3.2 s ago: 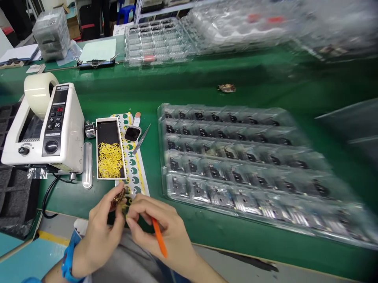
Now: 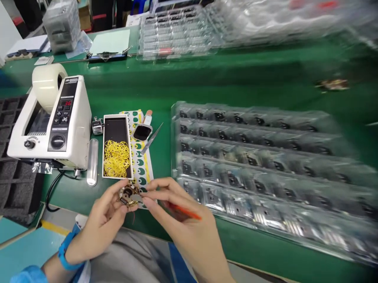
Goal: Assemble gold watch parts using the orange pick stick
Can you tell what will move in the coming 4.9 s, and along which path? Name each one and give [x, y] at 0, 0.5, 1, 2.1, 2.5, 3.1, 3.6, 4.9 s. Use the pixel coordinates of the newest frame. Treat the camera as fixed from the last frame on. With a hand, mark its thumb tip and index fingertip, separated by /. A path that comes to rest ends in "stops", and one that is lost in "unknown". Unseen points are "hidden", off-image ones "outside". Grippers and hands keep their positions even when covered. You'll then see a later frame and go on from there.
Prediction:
orange pick stick: [180, 210] [165, 199] [158, 204] [164, 239] [167, 241] [165, 245] [160, 239] [167, 227]
gold watch case: [131, 195] [132, 198] [130, 195] [128, 202] [131, 211] [131, 212] [128, 208] [112, 199]
black and silver watch module: [135, 198] [132, 198] [131, 195] [130, 198] [132, 208] [132, 209] [130, 205] hidden
left hand: [126, 205]/[129, 179] [128, 207]/[134, 182] [133, 202]/[138, 184] [136, 204]/[120, 199] [135, 211]/[139, 201] [134, 216]/[144, 203] [133, 209]/[135, 203] [114, 199]/[121, 196]
right hand: [144, 196]/[137, 201] [139, 193]/[136, 203] [140, 190]/[135, 196] [141, 210]/[135, 209] [145, 212]/[135, 209] [143, 215]/[136, 214] [139, 210]/[134, 209] [129, 205]/[136, 221]

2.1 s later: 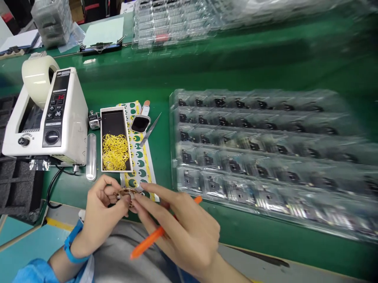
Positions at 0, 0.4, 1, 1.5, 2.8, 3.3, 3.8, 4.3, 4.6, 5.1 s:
orange pick stick: [164, 229] [167, 231] [166, 235] [161, 229] [167, 217] [170, 213] [173, 209] [176, 204] [179, 206] [176, 207]
gold watch case: [127, 195] [130, 204] [131, 205] [128, 201] [112, 193] [121, 196] [132, 200] [146, 206] stops
black and silver watch module: [129, 191] [131, 201] [132, 202] [130, 198] hidden hidden hidden hidden hidden hidden
piece of clear tape: hidden hidden hidden hidden hidden hidden [54, 156] [144, 206] [147, 210] [147, 212]
left hand: [136, 196]/[119, 192] [135, 203]/[138, 193] [135, 209]/[143, 195] [133, 202]/[135, 196] [114, 192]/[120, 189] [53, 181]/[71, 175] [54, 171]/[58, 184] [143, 207]/[141, 227] [144, 207]/[145, 226] [144, 208]/[139, 227]
right hand: [141, 202]/[134, 201] [145, 204]/[134, 202] [143, 207]/[135, 206] [139, 202]/[133, 202] [129, 198]/[136, 213] unknown

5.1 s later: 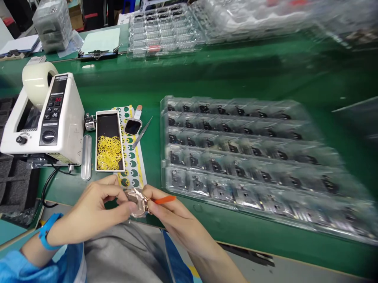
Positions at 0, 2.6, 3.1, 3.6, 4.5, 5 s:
orange pick stick: [161, 200] hidden [271, 240] [152, 222] [156, 218] [134, 227]
gold watch case: hidden hidden hidden [103, 184] [119, 185] [117, 185]

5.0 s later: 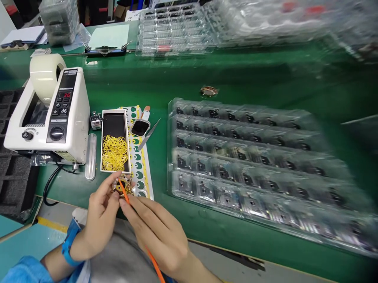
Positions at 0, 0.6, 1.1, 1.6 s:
orange pick stick: [142, 232] [199, 232] [154, 217] [160, 200]
gold watch case: [123, 186] [120, 189] [122, 186] [114, 178]
left hand: [117, 188]/[122, 172] [129, 189]/[126, 182] [125, 189]/[130, 175] [114, 186]/[118, 165]
right hand: [135, 215]/[118, 203] [200, 233]/[166, 225] [135, 187]/[129, 186] [128, 191]/[134, 206]

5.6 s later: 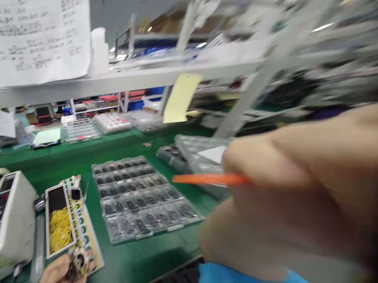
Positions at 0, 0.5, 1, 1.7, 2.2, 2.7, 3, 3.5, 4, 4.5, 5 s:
orange pick stick: hidden [105, 257] [105, 270] [93, 241] [90, 248] [83, 276] [86, 249] outside outside stops
gold watch case: hidden [68, 260] [71, 257] [69, 257] [65, 259] [65, 254] [66, 254] [60, 274] [66, 275] [66, 282] outside
black and silver watch module: hidden [65, 261] [81, 267] [68, 257] [64, 259] [64, 254] [65, 252] [64, 261] [66, 269] [67, 278] [67, 281]

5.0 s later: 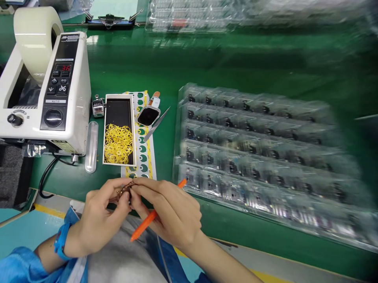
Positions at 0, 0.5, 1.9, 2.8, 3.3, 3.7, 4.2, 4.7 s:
orange pick stick: [157, 211] [150, 208] [195, 214] hidden hidden [188, 203] [179, 200] [173, 193]
gold watch case: [123, 192] [119, 191] [124, 188] hidden hidden [150, 206] [145, 203] [144, 198]
piece of clear tape: hidden hidden [31, 153] [22, 160] hidden [160, 216] [151, 212] [149, 205]
left hand: [126, 193]/[134, 181] [122, 189]/[128, 180] [132, 187]/[137, 194] [21, 156]/[47, 162] [46, 162]/[51, 185] [149, 207]/[143, 225] [142, 202]/[137, 219] [134, 193]/[124, 208]
right hand: [135, 191]/[129, 190] [128, 189]/[125, 190] [159, 188]/[161, 210] unknown

